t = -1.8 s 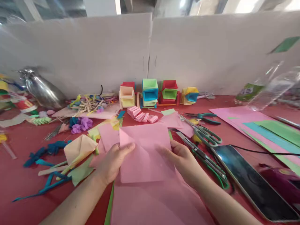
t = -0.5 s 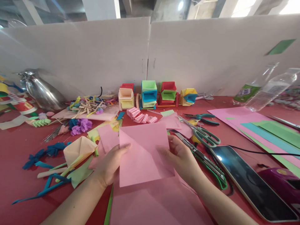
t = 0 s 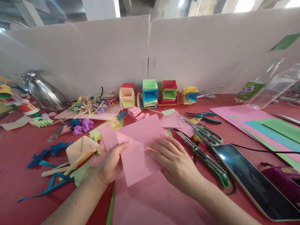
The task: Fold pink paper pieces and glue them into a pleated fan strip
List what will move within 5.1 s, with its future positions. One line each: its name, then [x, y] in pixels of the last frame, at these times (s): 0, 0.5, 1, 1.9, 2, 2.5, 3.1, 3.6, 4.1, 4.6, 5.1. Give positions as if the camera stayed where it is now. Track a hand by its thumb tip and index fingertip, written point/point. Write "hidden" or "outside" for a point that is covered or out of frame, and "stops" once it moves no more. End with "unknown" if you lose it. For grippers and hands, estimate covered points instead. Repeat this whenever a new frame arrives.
pink paper square: [141, 149] [150, 138] [152, 160] [151, 154] [151, 155] [151, 158] [157, 139] [153, 148] [153, 159] [154, 165] [149, 162]
left hand: [132, 143]/[138, 143] [127, 137]/[131, 132] [135, 151]/[136, 154] [133, 141]/[128, 153] [134, 143]/[130, 153] [135, 143]/[129, 154] [107, 127]/[92, 113] [135, 160]/[149, 159] [140, 166]/[146, 168] [131, 166]/[129, 142] [163, 219]/[162, 168]
right hand: [163, 159]/[146, 151] [186, 133]/[182, 123] [168, 140]/[169, 128] [172, 134]/[169, 133] [172, 135]/[169, 133] [171, 135]/[170, 136] [181, 130]/[181, 127] [170, 146]/[166, 135] [173, 201]/[160, 177] [176, 166]/[170, 150] [169, 166]/[160, 158]

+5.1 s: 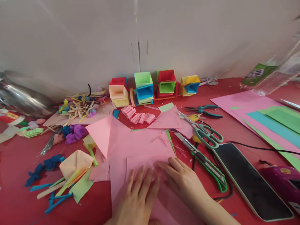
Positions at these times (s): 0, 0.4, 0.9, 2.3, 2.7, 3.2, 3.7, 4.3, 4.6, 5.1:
left hand: [162, 223]/[160, 176] [161, 220]/[160, 177] [162, 220]/[159, 178] [160, 215]/[159, 177] [160, 215]/[158, 177] [160, 219]/[160, 177] [161, 217]/[159, 177] [160, 218]/[160, 177] [158, 219]/[161, 178] [163, 224]/[160, 177]
right hand: [168, 172]/[158, 164] [168, 168]/[157, 160] [167, 169]/[157, 159] [169, 167]/[161, 158] [169, 165]/[163, 158] [170, 167]/[162, 157] [166, 168]/[162, 157] [165, 171]/[162, 157] [166, 172]/[162, 159] [162, 200]/[159, 176]

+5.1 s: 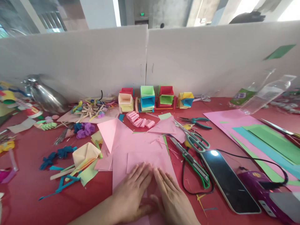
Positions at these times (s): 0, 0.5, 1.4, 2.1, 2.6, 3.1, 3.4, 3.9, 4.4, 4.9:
pink paper square: [145, 162] [146, 166] [146, 165] [146, 145] [141, 146] [140, 149] [148, 167] [150, 174] [149, 176] [153, 159]
left hand: [154, 208]/[154, 171] [142, 204]/[143, 172] [136, 203]/[134, 174] [131, 136]/[133, 131] [137, 142]/[143, 145] [136, 142]/[137, 149] [147, 155]/[140, 164] [148, 163]/[138, 170] [146, 163]/[136, 168] [139, 155]/[133, 164]
right hand: [154, 190]/[153, 171] [160, 190]/[158, 171] [167, 182]/[163, 172] [150, 144]/[157, 150] [147, 150]/[150, 151] [146, 148]/[154, 158] [151, 145]/[153, 148] [150, 157]/[150, 159] [156, 149]/[157, 153] [166, 139]/[165, 143]

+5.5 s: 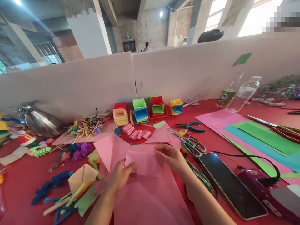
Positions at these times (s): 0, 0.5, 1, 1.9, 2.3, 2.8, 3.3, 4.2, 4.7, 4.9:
pink paper square: [144, 163] [154, 178] [154, 184] [156, 187] [158, 192] [161, 197] [161, 198] [148, 187] [139, 169] [147, 182]
left hand: [139, 161]/[140, 160] [137, 164]/[134, 173] [141, 170]/[135, 178] [143, 174]/[139, 180] [144, 176]/[141, 183] [145, 178]/[140, 184] [145, 180]/[139, 185] [141, 165]/[139, 172] [125, 154]/[125, 159] [137, 161]/[136, 167]
right hand: [154, 152]/[154, 151] [153, 161]/[155, 165] [150, 167]/[153, 171] [148, 166]/[153, 176] [148, 165]/[150, 170] [147, 168]/[150, 173] [147, 165]/[150, 172] [143, 169]/[145, 175] [157, 155]/[155, 159] [145, 164]/[145, 166]

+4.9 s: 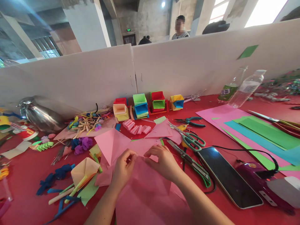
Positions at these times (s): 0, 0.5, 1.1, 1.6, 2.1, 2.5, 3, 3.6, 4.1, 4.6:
pink paper square: [148, 174] [138, 159] [142, 170] [149, 153] [150, 177] [151, 175] [144, 173] [138, 151] [136, 160] [142, 155]
left hand: [137, 154]/[137, 160] [124, 147]/[124, 150] [141, 162]/[139, 170] [121, 145]/[124, 146] [151, 185]/[146, 160] [152, 199]/[143, 157] [147, 175]/[137, 151] [119, 154]/[116, 143] [134, 170]/[124, 145] [136, 161]/[140, 156]
right hand: [146, 158]/[145, 159] [157, 148]/[159, 154] [150, 153]/[151, 156] [155, 168]/[152, 171] [158, 200]/[151, 188] [167, 190]/[164, 187] [150, 164]/[153, 168] [150, 166]/[146, 166] [146, 168]/[142, 170] [149, 158]/[148, 151]

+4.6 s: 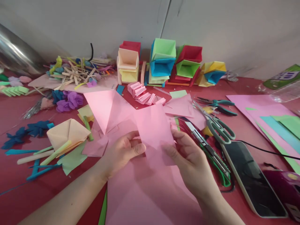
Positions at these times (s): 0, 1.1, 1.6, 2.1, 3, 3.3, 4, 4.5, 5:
pink paper square: [154, 136] [147, 142] [158, 146] [162, 144] [157, 143] [157, 142] [154, 145] [154, 140] [154, 140]
left hand: [146, 143]/[149, 134] [145, 145]/[149, 148] [155, 158]/[161, 152] [148, 153]/[166, 145] [159, 160]/[166, 147] [157, 159]/[164, 149] [153, 151]/[158, 148] [157, 154]/[157, 153] [155, 153]/[157, 152]
right hand: [167, 143]/[164, 131] [164, 161]/[145, 158] [157, 170]/[152, 168] [163, 152]/[169, 133] [161, 151]/[169, 130] [162, 150]/[169, 129] [164, 151]/[163, 149] [167, 152]/[168, 151] [163, 155]/[164, 155]

